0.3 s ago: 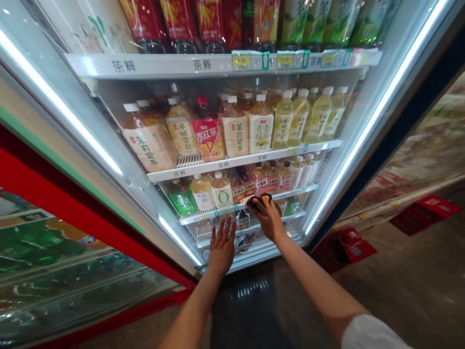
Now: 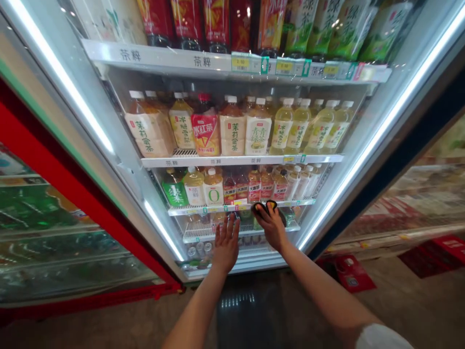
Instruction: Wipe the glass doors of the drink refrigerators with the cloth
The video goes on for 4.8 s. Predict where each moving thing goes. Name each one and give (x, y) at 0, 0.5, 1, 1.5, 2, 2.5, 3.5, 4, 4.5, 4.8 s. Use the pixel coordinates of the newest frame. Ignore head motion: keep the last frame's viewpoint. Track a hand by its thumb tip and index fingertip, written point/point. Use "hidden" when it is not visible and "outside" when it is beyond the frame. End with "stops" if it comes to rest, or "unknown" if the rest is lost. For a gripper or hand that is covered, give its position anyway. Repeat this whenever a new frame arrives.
dark gray and yellow cloth: (267, 210) (266, 206) (292, 211) (314, 216) (327, 212) (338, 207) (314, 214) (286, 219) (254, 219) (221, 239)
left hand: (235, 240)/(238, 220) (247, 234)/(255, 219) (262, 227)/(269, 218) (267, 228)/(271, 218) (279, 236)/(290, 229) (279, 232)/(294, 225) (253, 240)/(264, 230) (229, 245)/(233, 233) (205, 250)/(206, 237) (198, 252)/(200, 240)
right hand: (270, 220)/(254, 211) (268, 216)/(259, 212) (284, 220)/(282, 212) (304, 219)/(308, 211) (320, 217)/(323, 207) (329, 212)/(333, 203) (301, 219)/(306, 211) (276, 226)/(276, 216) (249, 230)/(243, 222) (225, 244)/(215, 243)

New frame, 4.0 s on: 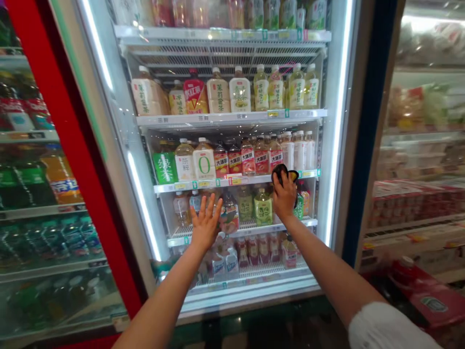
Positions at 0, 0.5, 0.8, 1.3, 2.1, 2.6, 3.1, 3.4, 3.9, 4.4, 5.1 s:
dark gray and yellow cloth: (284, 177) (245, 179) (207, 211) (188, 218) (155, 202) (151, 222) (161, 252) (165, 264) (210, 242) (261, 235) (317, 227)
left hand: (219, 225)/(222, 201) (189, 234)/(188, 206) (180, 237)/(181, 211) (167, 245)/(167, 219) (145, 254)/(139, 229) (148, 269)/(143, 245) (160, 294)/(155, 271) (167, 304)/(162, 281) (193, 273)/(182, 254) (246, 258)/(240, 237) (294, 248)/(296, 231)
right hand: (275, 192)/(271, 176) (242, 197)/(232, 183) (212, 220)/(200, 217) (187, 227)/(175, 225) (145, 218)/(134, 216) (141, 239)/(129, 236) (149, 270)/(141, 267) (155, 284)/(146, 280) (206, 257)/(194, 253) (257, 247)/(248, 242) (313, 234)/(303, 229)

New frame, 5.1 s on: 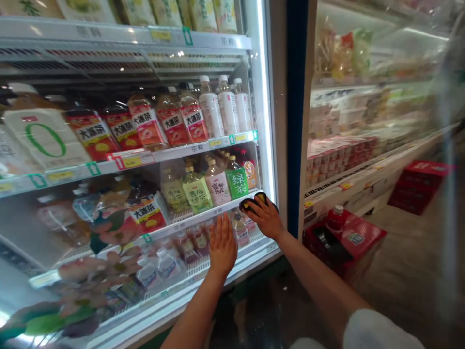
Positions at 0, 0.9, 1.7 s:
dark gray and yellow cloth: (258, 205) (255, 228) (218, 221)
left hand: (233, 237)/(230, 219) (231, 253)/(237, 232) (205, 269)/(208, 248)
right hand: (254, 214)/(243, 211) (253, 237)/(247, 223) (211, 233)/(200, 223)

